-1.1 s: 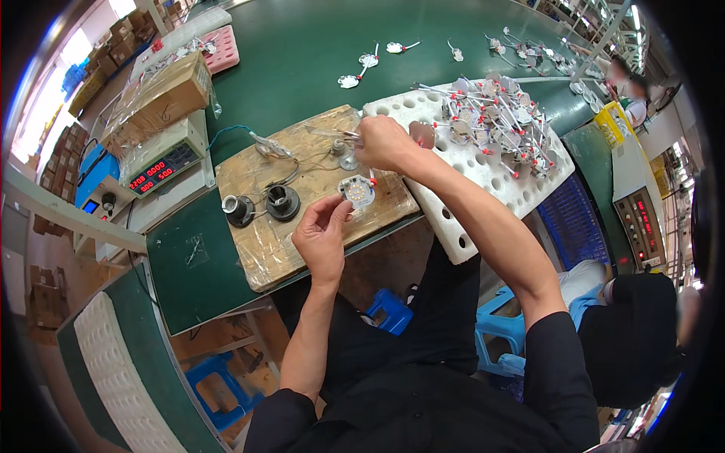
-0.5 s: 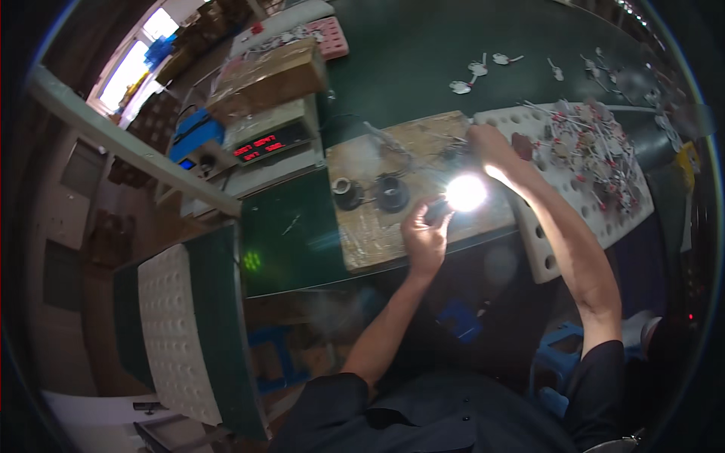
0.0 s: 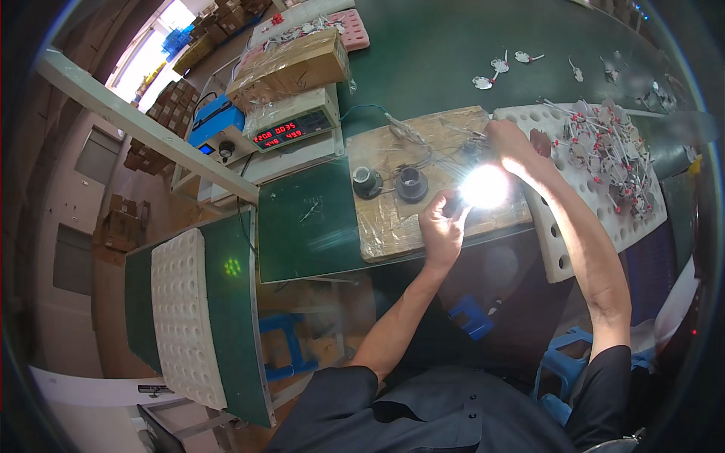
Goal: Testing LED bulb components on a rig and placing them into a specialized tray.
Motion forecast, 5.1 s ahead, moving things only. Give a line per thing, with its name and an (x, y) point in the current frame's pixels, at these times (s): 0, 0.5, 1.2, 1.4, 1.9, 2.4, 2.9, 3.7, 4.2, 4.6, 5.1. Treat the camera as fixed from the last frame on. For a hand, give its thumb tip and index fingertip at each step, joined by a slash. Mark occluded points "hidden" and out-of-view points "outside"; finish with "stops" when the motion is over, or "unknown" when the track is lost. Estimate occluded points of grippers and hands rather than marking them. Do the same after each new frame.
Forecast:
round LED module with white wire: (486, 187) (485, 188) (477, 185) (436, 182) (465, 62) stops
bunch of wired LED modules: (537, 143) (536, 144) (534, 142) (511, 145) (530, 251) (568, 243) (568, 230) (581, 225) (555, 252) (569, 219) (577, 184)
round LED module with white wire: hidden hidden hidden hidden hidden (531, 261) (528, 242) (525, 257) (509, 282) (516, 254) (528, 209)
left hand: (470, 199)/(464, 195) (469, 200)/(464, 198) (460, 199)/(457, 191) (444, 193)/(443, 192) (426, 91)/(422, 86) (500, 274)/(516, 254) (493, 249)/(513, 236) (501, 245)/(520, 233) (497, 275)/(502, 264) (504, 249)/(509, 237) (520, 213)/(516, 178)
right hand: (489, 156)/(498, 149) (482, 157)/(492, 149) (475, 155)/(479, 146) (463, 142)/(464, 135) (530, 213)/(502, 228) (584, 220)/(545, 223) (583, 201)/(542, 206) (590, 200)/(554, 212) (550, 230)/(538, 248) (553, 195)/(543, 224) (554, 156)/(550, 178)

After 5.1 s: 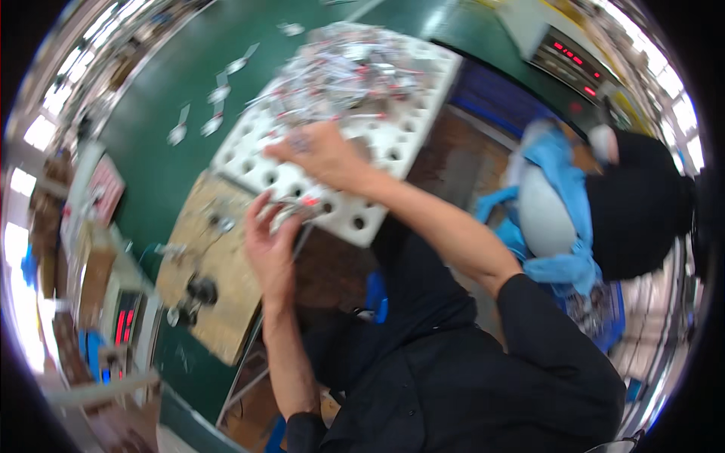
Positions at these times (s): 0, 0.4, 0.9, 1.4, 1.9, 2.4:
bunch of wired LED modules: (317, 145) (317, 142) (330, 134) (329, 122) (326, 143) (319, 136)
round LED module with white wire: (296, 211) (294, 195) (297, 192) (316, 181) (317, 182) (318, 215)
left hand: (295, 218)/(270, 194) (285, 206)/(269, 182) (293, 197)/(281, 171) (309, 186)/(293, 161) (307, 171)/(307, 173) (295, 203)/(297, 197)
right hand: (266, 154)/(293, 165) (274, 139)/(295, 154) (290, 125)/(304, 147) (293, 114)/(307, 134) (288, 147)/(305, 148) (284, 118)/(281, 130)

